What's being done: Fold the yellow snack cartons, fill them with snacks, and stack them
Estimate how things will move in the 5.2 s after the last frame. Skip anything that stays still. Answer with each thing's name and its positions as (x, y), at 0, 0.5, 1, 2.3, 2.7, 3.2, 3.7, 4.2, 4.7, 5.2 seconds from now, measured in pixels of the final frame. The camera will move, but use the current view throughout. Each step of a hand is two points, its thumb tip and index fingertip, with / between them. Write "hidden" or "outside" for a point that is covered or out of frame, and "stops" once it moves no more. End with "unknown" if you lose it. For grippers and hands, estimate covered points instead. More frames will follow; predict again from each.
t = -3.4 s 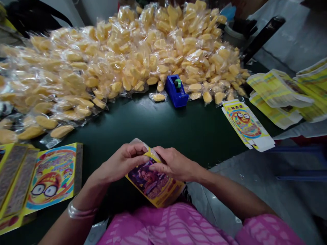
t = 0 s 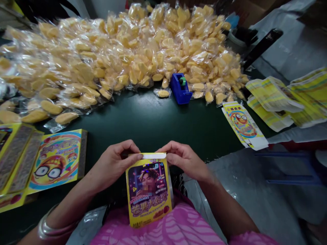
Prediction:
yellow snack carton: (149, 190) (148, 189) (152, 190) (148, 204) (147, 202) (150, 205) (145, 203) (140, 183) (147, 170) (147, 167)
left hand: (146, 156)/(140, 159) (142, 156)/(137, 162) (141, 164)/(139, 155) (149, 168)/(146, 169) (151, 163)/(147, 175) (142, 182)/(155, 172) (131, 180)/(132, 167) (129, 146)/(133, 146) (139, 149)/(139, 149) (140, 147)/(143, 147)
right hand: (160, 157)/(160, 155) (161, 154)/(154, 155) (167, 162)/(163, 156) (165, 170)/(158, 162) (160, 175)/(159, 148) (161, 172)/(156, 164) (158, 173)/(154, 167) (154, 147)/(154, 146) (190, 101)/(189, 102) (181, 85)/(183, 88)

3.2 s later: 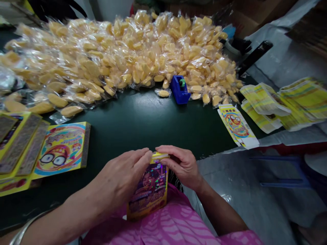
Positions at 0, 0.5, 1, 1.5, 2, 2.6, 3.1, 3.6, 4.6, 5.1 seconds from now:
yellow snack carton: (149, 186) (145, 186) (140, 170) (147, 161) (146, 158) (147, 150) (140, 154) (138, 155) (146, 151) (139, 154)
left hand: (143, 167)/(154, 160) (132, 166)/(133, 156) (132, 135)/(134, 137) (140, 141)/(140, 142) (141, 139)/(143, 140) (140, 123)/(139, 124) (147, 122)/(147, 126) (148, 125)/(148, 130) (140, 130)/(143, 130) (142, 125)/(143, 127)
right hand: (160, 160)/(156, 152) (158, 160)/(153, 155) (155, 138)/(154, 137) (189, 100)/(188, 101) (181, 86)/(182, 89) (183, 94)/(183, 95) (162, 115)/(164, 120) (153, 134)/(157, 134) (156, 129)/(154, 133) (142, 139)/(153, 138)

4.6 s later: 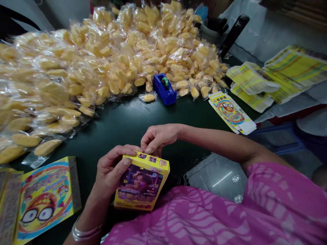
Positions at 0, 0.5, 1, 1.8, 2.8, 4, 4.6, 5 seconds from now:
yellow snack carton: (142, 182) (136, 184) (142, 159) (155, 136) (169, 143) stops
wrapped yellow snack: hidden hidden hidden hidden (135, 133) (144, 146) stops
wrapped yellow snack: hidden hidden hidden hidden (129, 122) (129, 122) (134, 130) (147, 133)
left hand: (130, 157)/(134, 155) (131, 150)/(134, 149) (132, 152)/(133, 139) (122, 90)/(113, 72) (129, 144)/(129, 142) (148, 149)/(148, 137) (131, 132)/(137, 126) (144, 136)/(147, 128)
right hand: (146, 155)/(147, 153) (136, 165)/(147, 157) (151, 135)/(153, 136) (167, 158)/(154, 128) (182, 156)/(172, 133) (178, 155)/(173, 134) stops

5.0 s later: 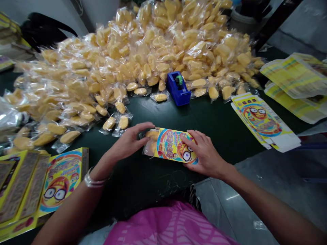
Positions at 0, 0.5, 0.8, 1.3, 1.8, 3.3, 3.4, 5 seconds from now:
yellow snack carton: (175, 145) (170, 148) (172, 152) (155, 169) (150, 179) (144, 189) (144, 189) hidden
left hand: (150, 137)/(154, 128) (157, 147)/(164, 137) (152, 149)/(163, 140) (135, 158)/(125, 146) (133, 165)/(131, 155) (132, 159)/(135, 162) (131, 160)/(135, 160) unknown
right hand: (186, 161)/(181, 137) (181, 163)/(175, 140) (171, 158)/(167, 139) (159, 162)/(160, 137) (155, 172)/(157, 147) (155, 159)/(153, 161) (156, 161)/(153, 162) (179, 89)/(187, 90)

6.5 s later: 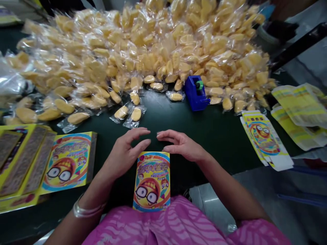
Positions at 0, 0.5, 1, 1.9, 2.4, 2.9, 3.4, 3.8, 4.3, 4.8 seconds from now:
yellow snack carton: (152, 181) (152, 181) (153, 180) (151, 186) (150, 184) (149, 187) (147, 192) (149, 190) (150, 187) (150, 187)
strip of clear tape: hidden (147, 130) (149, 140) (152, 157) (152, 158) hidden hidden hidden hidden hidden
left hand: (151, 141)/(152, 136) (152, 128)/(149, 130) (157, 145)/(153, 154) (158, 152)/(150, 156) (155, 157)/(148, 162) (153, 158)/(147, 160) (151, 162)/(147, 163) (151, 167)/(151, 167) (148, 163)/(152, 163) (148, 161)/(150, 165)
right hand: (163, 150)/(158, 138) (165, 154)/(161, 134) (162, 149)/(159, 153) (152, 169)/(155, 157) (151, 159)/(154, 157) (147, 170)/(152, 160) (145, 178)/(150, 164) (147, 176)/(151, 163) (152, 167)/(151, 159) (151, 166)/(151, 161)

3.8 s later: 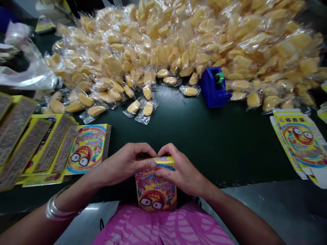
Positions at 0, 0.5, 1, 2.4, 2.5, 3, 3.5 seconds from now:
left hand: (159, 162)/(159, 162) (156, 157)/(161, 158) (156, 156)/(158, 160) (132, 136)/(132, 136) (139, 148)/(141, 142) (142, 149)/(145, 144) (140, 139)/(138, 144)
right hand: (155, 171)/(160, 158) (160, 162)/(159, 154) (159, 161)/(159, 155) (159, 161)/(159, 154) (158, 161)/(158, 155) (159, 163)/(158, 156) (156, 166)/(156, 159)

